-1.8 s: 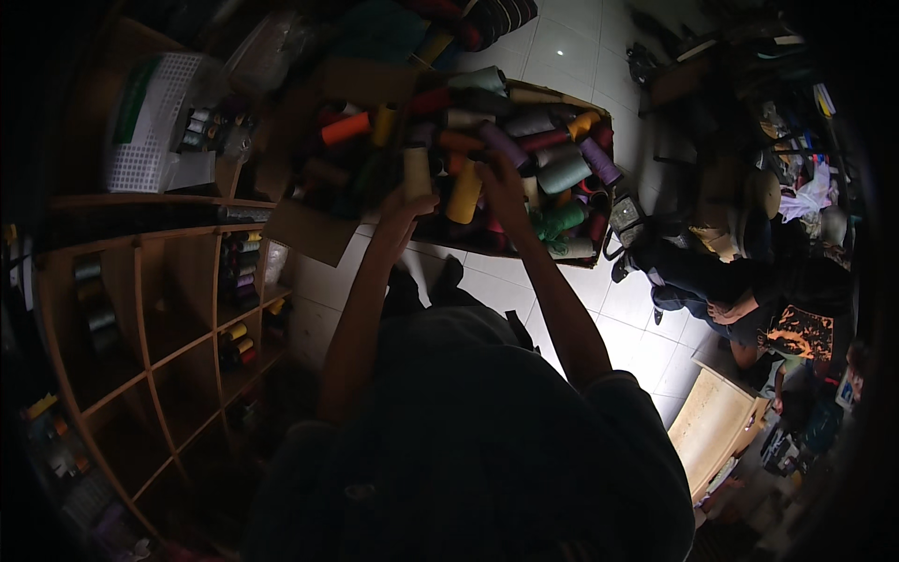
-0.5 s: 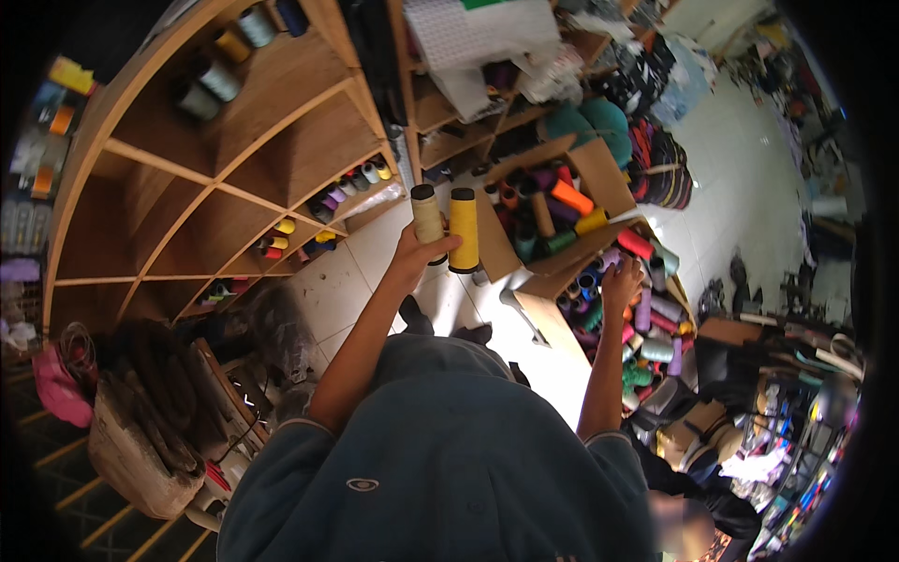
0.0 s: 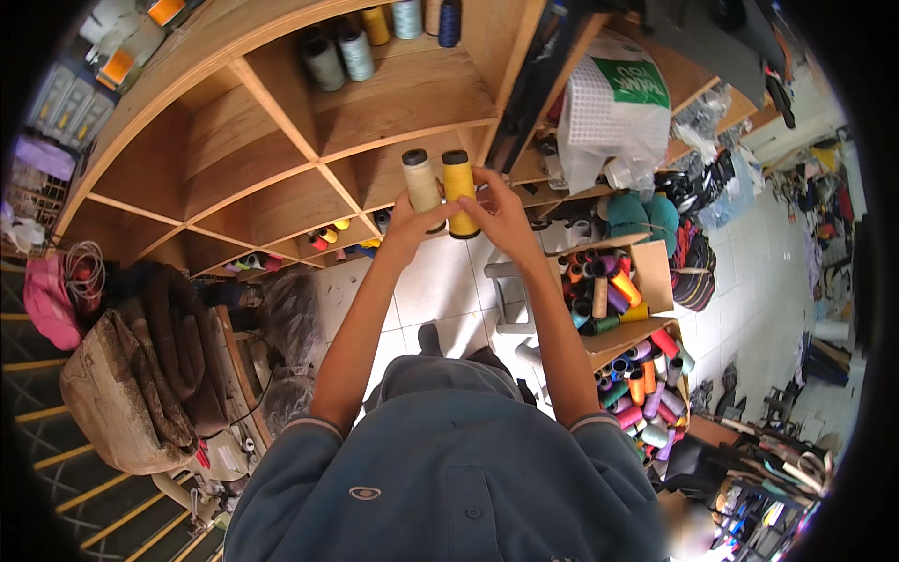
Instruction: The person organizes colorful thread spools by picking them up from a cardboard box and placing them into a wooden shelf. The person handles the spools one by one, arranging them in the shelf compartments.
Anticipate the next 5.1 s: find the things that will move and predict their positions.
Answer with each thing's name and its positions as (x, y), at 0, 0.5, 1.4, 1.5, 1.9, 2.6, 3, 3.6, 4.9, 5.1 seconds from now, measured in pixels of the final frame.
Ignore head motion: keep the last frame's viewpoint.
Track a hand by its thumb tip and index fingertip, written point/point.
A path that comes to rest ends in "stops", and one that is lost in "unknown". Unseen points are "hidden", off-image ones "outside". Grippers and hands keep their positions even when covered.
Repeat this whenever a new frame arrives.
cream thread spool: (421, 187) (380, 81) (385, 67) (386, 66) (388, 61) (387, 49) stops
yellow thread spool: (459, 194) (439, 78) hidden hidden hidden (395, 27) stops
orange thread spool with black ends: (649, 377) (649, 377) (649, 377) (649, 377) (649, 377) (649, 377) (649, 377) (649, 377) (632, 368) (641, 368)
left hand: (456, 207)/(445, 188) (408, 87)/(389, 92) (403, 67)/(376, 64) (402, 64)/(381, 64) (399, 64)/(377, 58) (384, 75)/(377, 77) (374, 87)/(366, 87) (591, 318)/(587, 313) (625, 356)/(639, 355) (633, 361)/(644, 354)
right hand: (463, 201)/(467, 177) (437, 83)/(447, 64) (388, 39)/(387, 28) (390, 38)/(389, 28) (399, 62)/(403, 50) (404, 77)/(415, 62) (515, 223)/(521, 210) (615, 386)/(624, 380) (617, 397)/(632, 387) (618, 404)/(636, 395)

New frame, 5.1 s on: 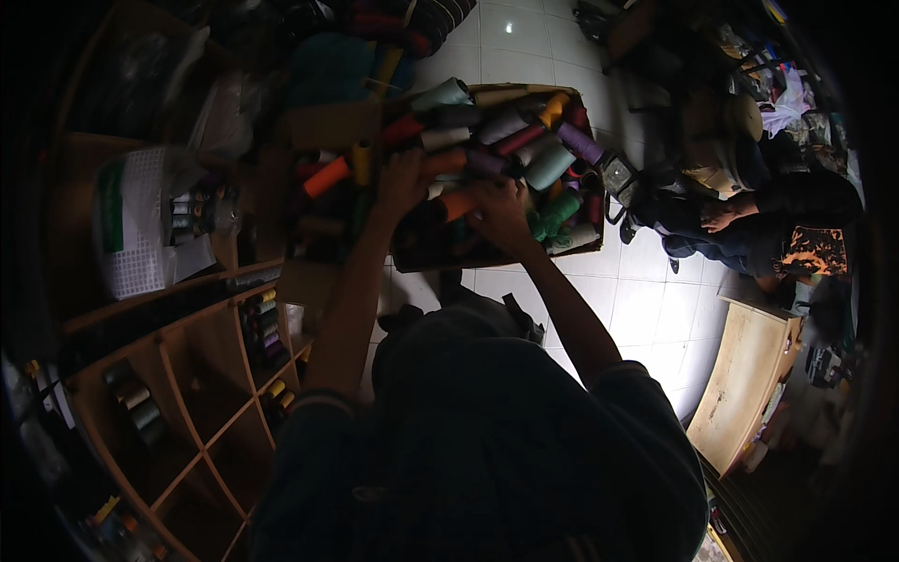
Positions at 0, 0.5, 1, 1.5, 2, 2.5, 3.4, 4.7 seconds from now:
thick orange thread spool: (458, 204) (474, 204) (313, 277) (216, 374) (170, 422) (122, 395) (114, 402) (114, 402)
orange thread spool with black ends: (441, 164) (366, 220) (304, 301) (236, 391) (230, 432) (226, 436) (136, 399) (126, 386)
left hand: (426, 176)/(423, 157) (330, 212)/(354, 206) (300, 302)/(299, 274) (242, 388)/(239, 386) (232, 431)/(229, 417) (233, 430)/(230, 423) (142, 382)/(141, 388) (133, 371)/(128, 381)
right hand: (476, 214)/(469, 187) (491, 163)/(467, 163) (334, 220)/(312, 229) (226, 316)/(224, 332) (179, 377)/(172, 359) (127, 362)/(116, 352) (133, 352)/(125, 344) (149, 352)/(139, 348)

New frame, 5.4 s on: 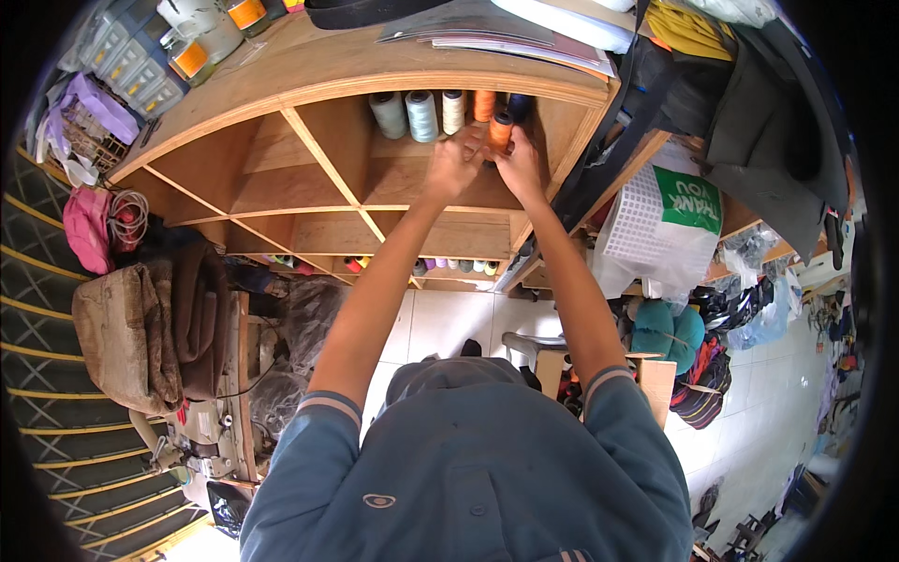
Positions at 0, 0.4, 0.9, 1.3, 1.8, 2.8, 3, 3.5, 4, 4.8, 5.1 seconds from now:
orange thread spool with black ends: (500, 133) (492, 113) (483, 115) stops
pale gray-green thread spool: (389, 115) (389, 115) (389, 115) (389, 115) (389, 115) (389, 115) (389, 115) (389, 115) (390, 113) (421, 137) (463, 146)
light blue thread spool: (421, 115) (421, 115) (421, 115) (421, 115) (421, 115) (421, 115) (421, 115) (421, 115) (421, 115) (464, 144) (502, 117)
left hand: (486, 150)/(478, 132) (468, 159)/(464, 145) (461, 166)/(458, 157) (465, 180)/(469, 171) (569, 429)/(573, 429) (574, 506)/(594, 498) (584, 503)/(596, 493) (478, 344)/(482, 336) (407, 132)/(406, 102) (436, 154)/(419, 117) (477, 162)/(464, 127)
right hand: (487, 147)/(500, 134) (478, 123)/(493, 107) (482, 145)/(502, 124) (554, 310)/(566, 296) (580, 506)/(589, 507) (574, 518)/(588, 518) (594, 509)/(604, 508) (580, 371)/(591, 360) (458, 156)/(461, 132) (471, 141)/(495, 119) (508, 122)/(530, 99)

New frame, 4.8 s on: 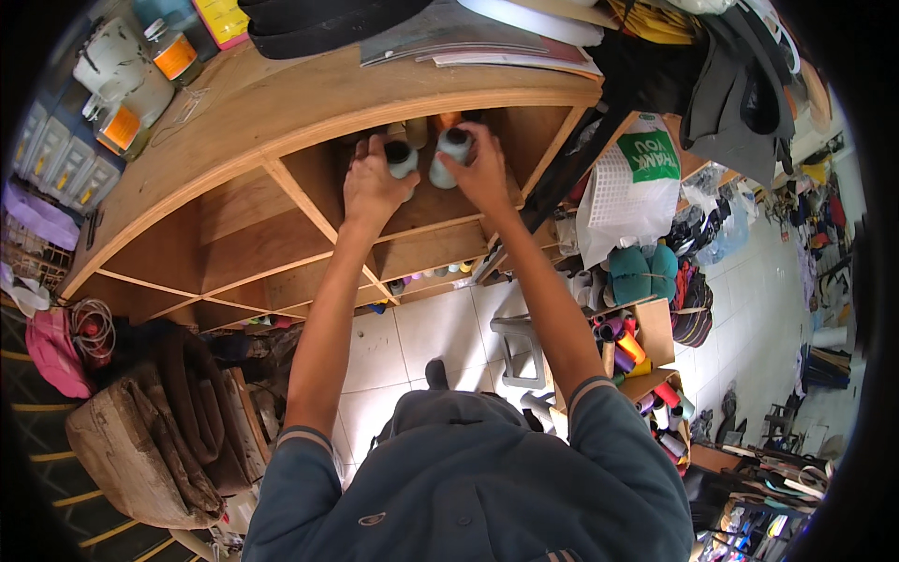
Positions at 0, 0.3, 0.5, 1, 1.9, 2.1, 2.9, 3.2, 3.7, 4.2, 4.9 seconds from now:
cream thread spool: (417, 132) (417, 132) (417, 132) (417, 132) (410, 123) (392, 128) (347, 125) hidden hidden hidden (334, 138)
thick orange thread spool: hidden hidden hidden hidden hidden hidden (422, 122) (412, 123) (386, 135) (378, 131) (366, 125)
orange thread spool with black ends: (447, 121) (447, 121) (447, 121) (447, 121) (438, 116) (440, 114) (442, 125) (433, 131) (403, 142) (389, 145) (380, 142)
pale gray-green thread spool: (400, 159) (449, 160) (456, 163) stops
light blue thread spool: (449, 157) (478, 121) (478, 117) (481, 118) (489, 121) (489, 121) (489, 121) (489, 121) (489, 121) (489, 121) (480, 126)
left hand: (413, 172)/(384, 138) (456, 171)/(435, 138) (463, 175)/(442, 140) (461, 171)/(439, 131) (423, 120)/(396, 98) (400, 122)/(375, 100) (349, 131)/(334, 106) (359, 132)/(340, 101) (387, 125)/(375, 115) (382, 134)/(360, 117) (395, 159)/(373, 143)
right hand: (444, 150)/(464, 124) (472, 123)/(489, 96) (469, 113)/(487, 86) (478, 115)/(485, 86) (429, 97)/(432, 77) (430, 99)/(433, 79) (418, 108)/(420, 83) (407, 112)/(409, 85) (373, 122)/(380, 86) (363, 120)/(367, 92) (466, 109)/(467, 86)

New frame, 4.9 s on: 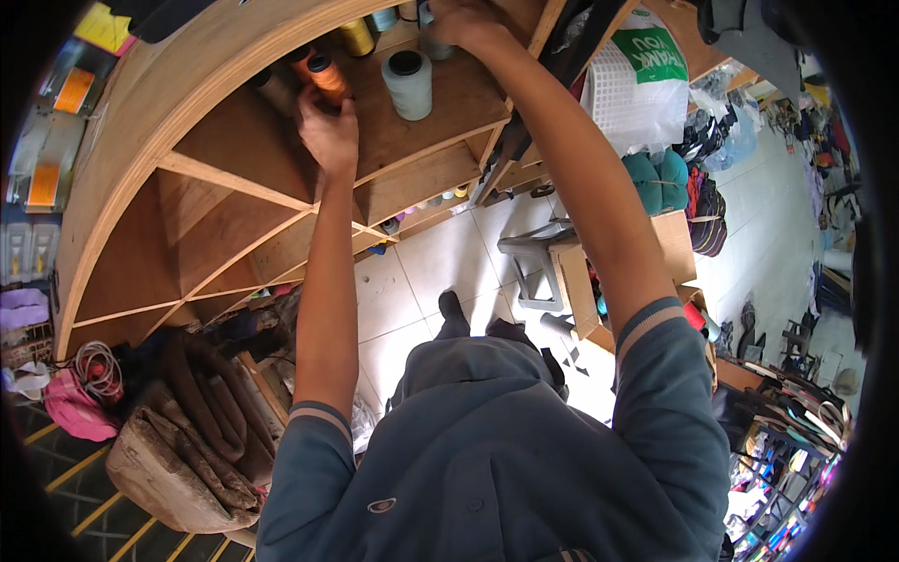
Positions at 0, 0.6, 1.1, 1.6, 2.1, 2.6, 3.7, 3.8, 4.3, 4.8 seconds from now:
pale gray-green thread spool: (407, 84) (412, 88) (419, 62) (425, 58) (406, 61) (417, 53) (417, 65) stops
left hand: (349, 95)/(320, 84) (433, 112)/(390, 94) (424, 66)/(390, 60) (382, 97)/(366, 86) (344, 117)/(334, 108) (426, 58)/(397, 48) (356, 81)/(301, 79) (349, 82)/(305, 74) (359, 84)/(306, 82) (348, 78)/(310, 83)
right hand: (423, 22)/outside (393, 11)/outside (380, 10)/outside (400, 35)/outside (396, 43)/(406, 7) (442, 29)/(423, 43) (356, 34)/(346, 20) (321, 20)/(305, 9) (290, 15)/outside (344, 41)/(331, 10)

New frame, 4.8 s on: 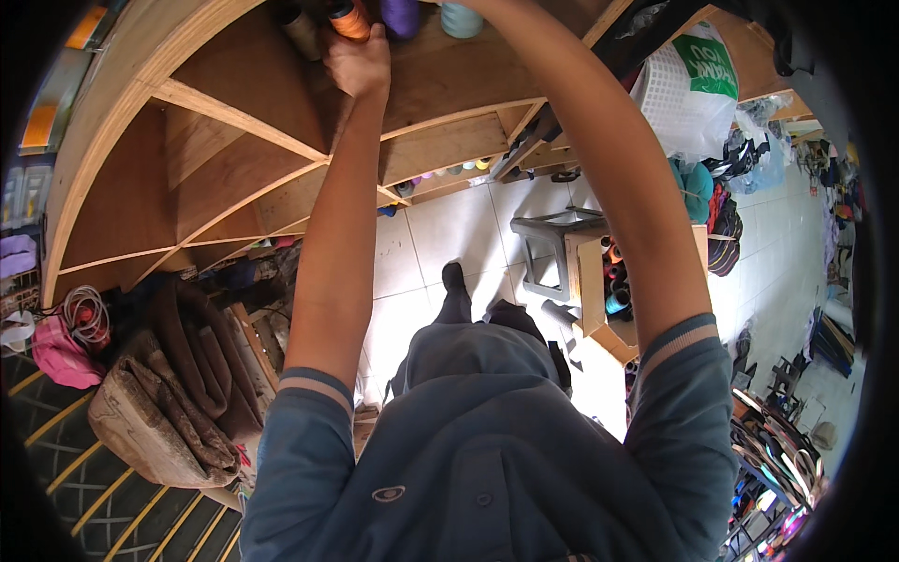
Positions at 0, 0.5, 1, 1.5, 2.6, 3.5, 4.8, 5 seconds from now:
orange thread spool with black ends: (348, 20) (356, 23) (367, 33) (364, 21) (354, 23) (363, 28) hidden hidden
left hand: (380, 28)/(338, 30) (388, 25)/(340, 27) (395, 34)/(352, 28) (394, 35)/(351, 29) (388, 35)/(343, 32) (390, 39)/(345, 31) (396, 77)/(315, 76) (397, 85)/(322, 79)
right hand: outside outside outside outside (478, 10)/outside outside (298, 73)/(307, 48) (293, 71)/(301, 43)

